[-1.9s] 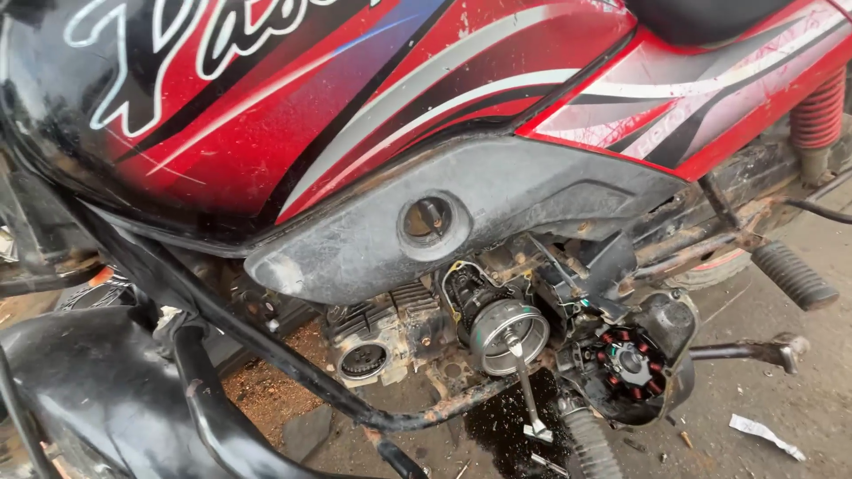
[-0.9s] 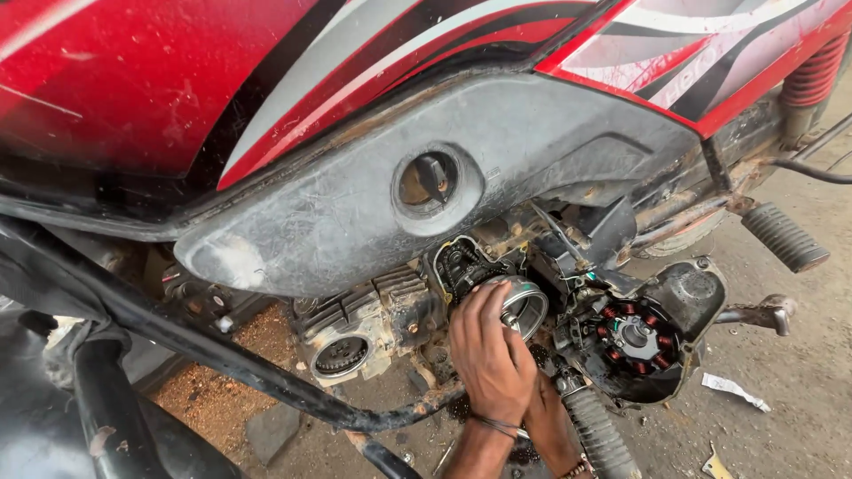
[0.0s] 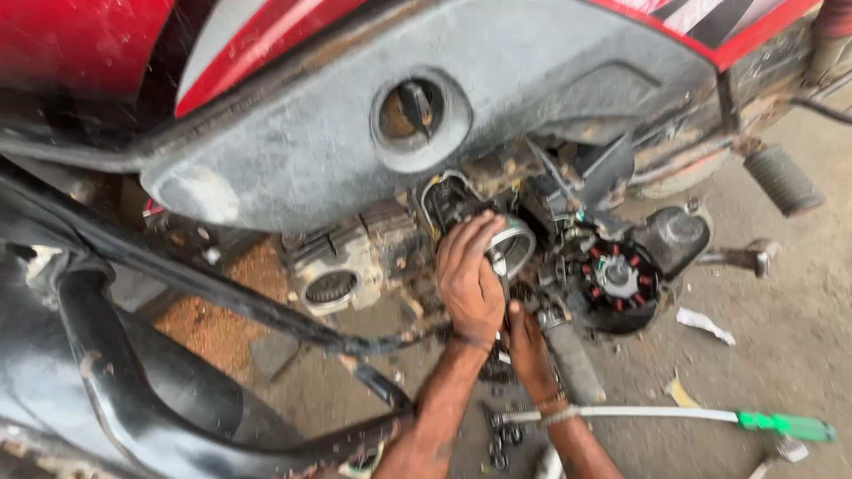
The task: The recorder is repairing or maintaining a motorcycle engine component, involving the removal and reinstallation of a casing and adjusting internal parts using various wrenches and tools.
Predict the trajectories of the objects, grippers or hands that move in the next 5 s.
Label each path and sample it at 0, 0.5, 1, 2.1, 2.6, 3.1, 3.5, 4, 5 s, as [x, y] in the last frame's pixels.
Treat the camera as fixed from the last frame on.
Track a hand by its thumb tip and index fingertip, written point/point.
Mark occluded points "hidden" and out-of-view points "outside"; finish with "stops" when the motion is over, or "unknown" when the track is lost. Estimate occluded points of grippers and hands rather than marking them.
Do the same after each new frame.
small silver ring spanner: [505, 293] [501, 288] [501, 284] [493, 281] [500, 269] [510, 282] [510, 278] [510, 274] [516, 270]
round metal flywheel rotor: [502, 246] [500, 243] [489, 239] [491, 221] [492, 234] [492, 234] [502, 234] [508, 225] [510, 229]
left hand: [476, 244]/[495, 217] [474, 244]/[493, 217] [467, 241]/[483, 217] [479, 233]/[489, 217] [470, 293]/[455, 257] [490, 280]/[457, 246] [499, 238]/[503, 208] [496, 214]/[515, 202] [492, 244]/[507, 213]
right hand: [514, 299]/[501, 324] [512, 297]/[501, 318] [509, 294]/[495, 310] [500, 295]/[493, 322] [479, 309]/[506, 262] [507, 312]/[506, 303] [518, 291]/[519, 290] [513, 286]/[512, 303] [521, 278]/[519, 274]

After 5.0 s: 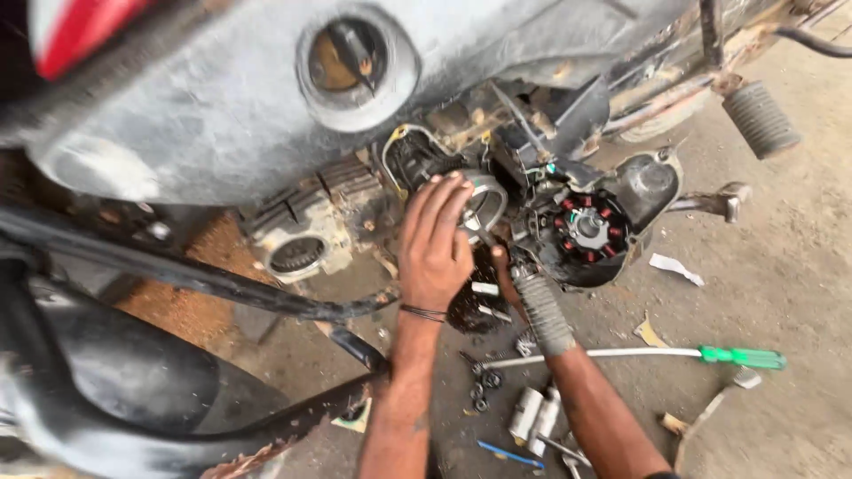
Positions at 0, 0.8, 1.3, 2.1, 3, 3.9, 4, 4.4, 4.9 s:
small silver ring spanner: [489, 243] hidden hidden [486, 271] [435, 412] stops
round metal flywheel rotor: [475, 204] [482, 207] [464, 206] [464, 206] [464, 206] [464, 206] [464, 206] [451, 204] [454, 201]
black cloth rag: [408, 473] [408, 473] [408, 473] outside [458, 372] [349, 450] stops
left hand: [454, 221]/[466, 188] [488, 195]/[487, 180] [505, 301]/[483, 246] outside/[411, 455] [468, 406]/[464, 378] [298, 314]/[303, 321] [288, 308]/[289, 308] [156, 271]/[210, 243] [152, 266]/[218, 264]
right hand: [495, 251]/[496, 247] [487, 266]/[482, 296] [472, 273]/[473, 271] [490, 279]/[483, 300] [477, 381]/[477, 361] [484, 361]/[484, 359] [472, 354]/[473, 347] [413, 240]/[440, 163] [408, 234]/[448, 162]

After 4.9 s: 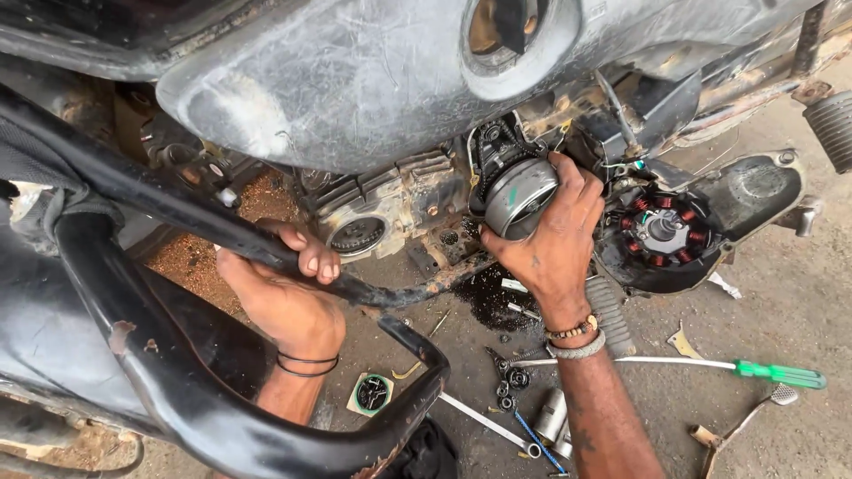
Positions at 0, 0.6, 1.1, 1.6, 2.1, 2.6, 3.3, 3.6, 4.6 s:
round metal flywheel rotor: [523, 197] [523, 195] [521, 196] [525, 196] [523, 196] [525, 196] [519, 201] [514, 203] [523, 231]
black cloth rag: [429, 455] [429, 455] [429, 455] [429, 455] [429, 455] [429, 455] [429, 455] [429, 455] outside
left hand: [216, 245]/[288, 249] [213, 248]/[286, 248] [214, 248]/[289, 245] [213, 248]/[286, 246] [213, 251]/[285, 248] [216, 250]/[288, 248] [300, 191]/[283, 166] [316, 187]/[305, 169] [390, 460]/[392, 447]
right hand: [488, 231]/[556, 155] [488, 229]/[561, 156] [485, 229]/[556, 157] [484, 226]/[563, 160] [484, 227]/[559, 158] [484, 227]/[560, 159] [482, 233]/[559, 163] [478, 230]/[555, 163] outside/[420, 441]

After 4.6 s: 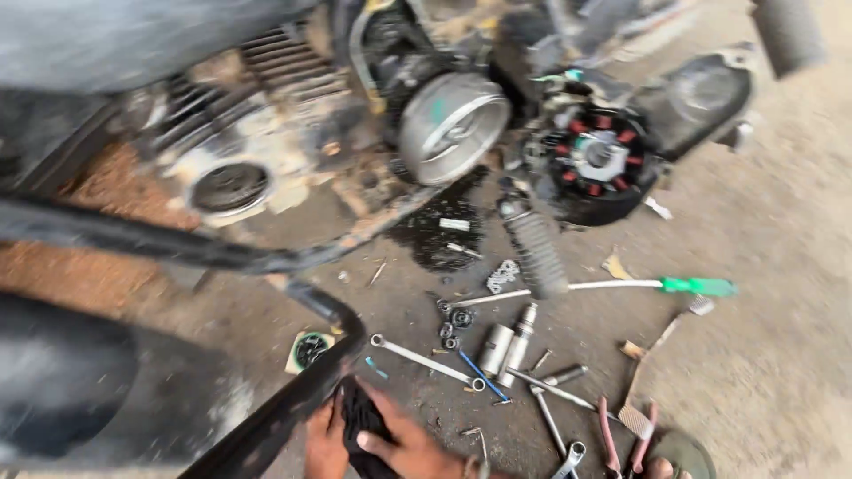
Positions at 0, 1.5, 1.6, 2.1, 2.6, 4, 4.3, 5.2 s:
black cloth rag: [365, 428] outside stops
large silver ring spanner: [567, 466] [489, 429] [463, 368] [488, 199] [267, 160] [304, 163] [305, 178] [309, 109]
left hand: [344, 403]/[346, 390] [340, 352]/[332, 332] [281, 302]/[275, 284] [145, 109]/[137, 81] [157, 122]/[129, 61] [169, 135]/[139, 65] [165, 131]/[135, 63] [163, 128]/[129, 55]
right hand: [369, 426]/[367, 387] [516, 445]/[531, 450] [496, 407]/[500, 416] [505, 235]/[495, 256] [253, 155]/[214, 128] [300, 84]/[320, 59] [365, 105]/[394, 85] [328, 125]/[373, 97]

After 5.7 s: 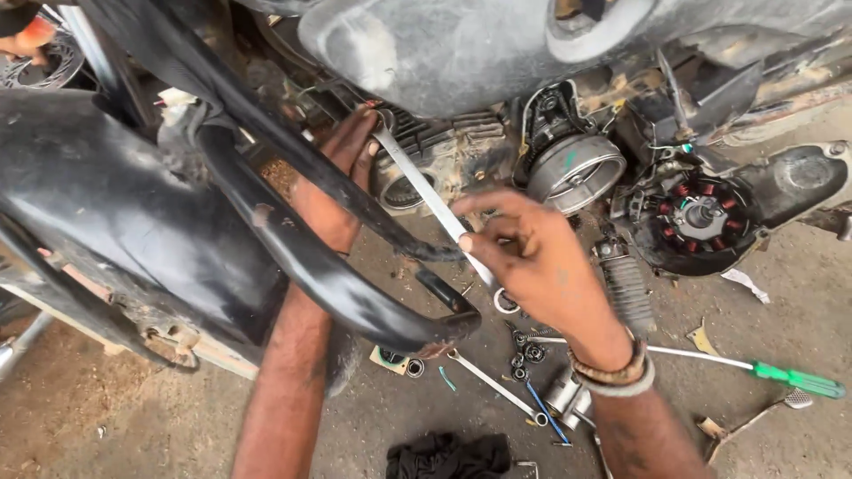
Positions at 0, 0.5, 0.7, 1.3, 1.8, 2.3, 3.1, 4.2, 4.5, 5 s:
large silver ring spanner: [441, 209] [484, 140] [483, 135] [513, 112] [493, 129] [453, 170] [446, 200] [502, 154] [493, 123] [648, 295]
left hand: [370, 151]/[369, 122] [369, 153]/[364, 127] [372, 150]/[366, 120] [371, 150]/[363, 115] [374, 152]/[370, 125] [372, 147]/[367, 121] [372, 154]/[369, 118] [368, 170]/[369, 138] [374, 157]/[370, 121] [386, 296]/[372, 267]
right hand: [471, 239]/[470, 211] [533, 178]/[528, 147] [546, 128]/[546, 117] [729, 97]/[767, 66] [664, 88]/[718, 64] [475, 210]/[499, 210] [633, 402]/[659, 367] [564, 142]/[609, 107] [527, 124]/[538, 114] [718, 264]/[670, 286]

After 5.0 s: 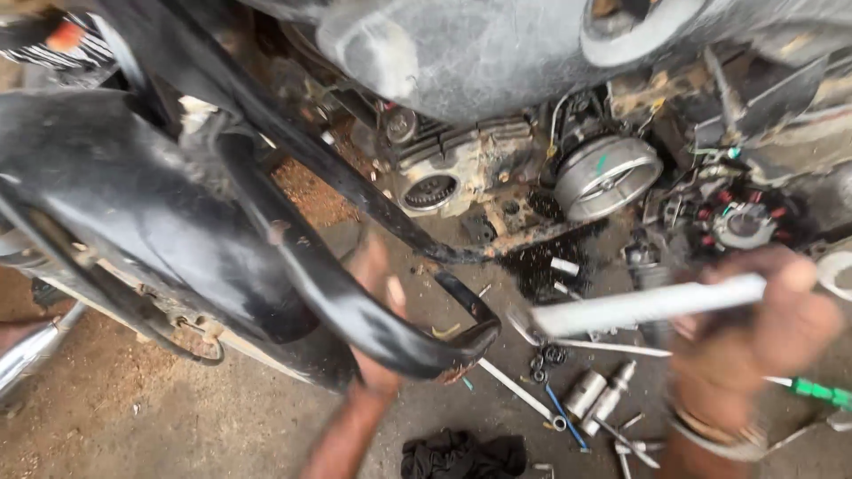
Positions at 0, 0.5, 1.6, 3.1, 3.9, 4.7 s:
black cloth rag: [463, 456] [468, 417] [540, 372] [568, 429] stops
flywheel holder strap wrench with knurled handle: hidden hidden hidden hidden [607, 208] [636, 152]
left hand: [400, 289]/[387, 259] [464, 409]/[457, 397] [515, 355]/[514, 350] outside/[559, 423] [628, 224]/[632, 200] [660, 156]/[649, 137]

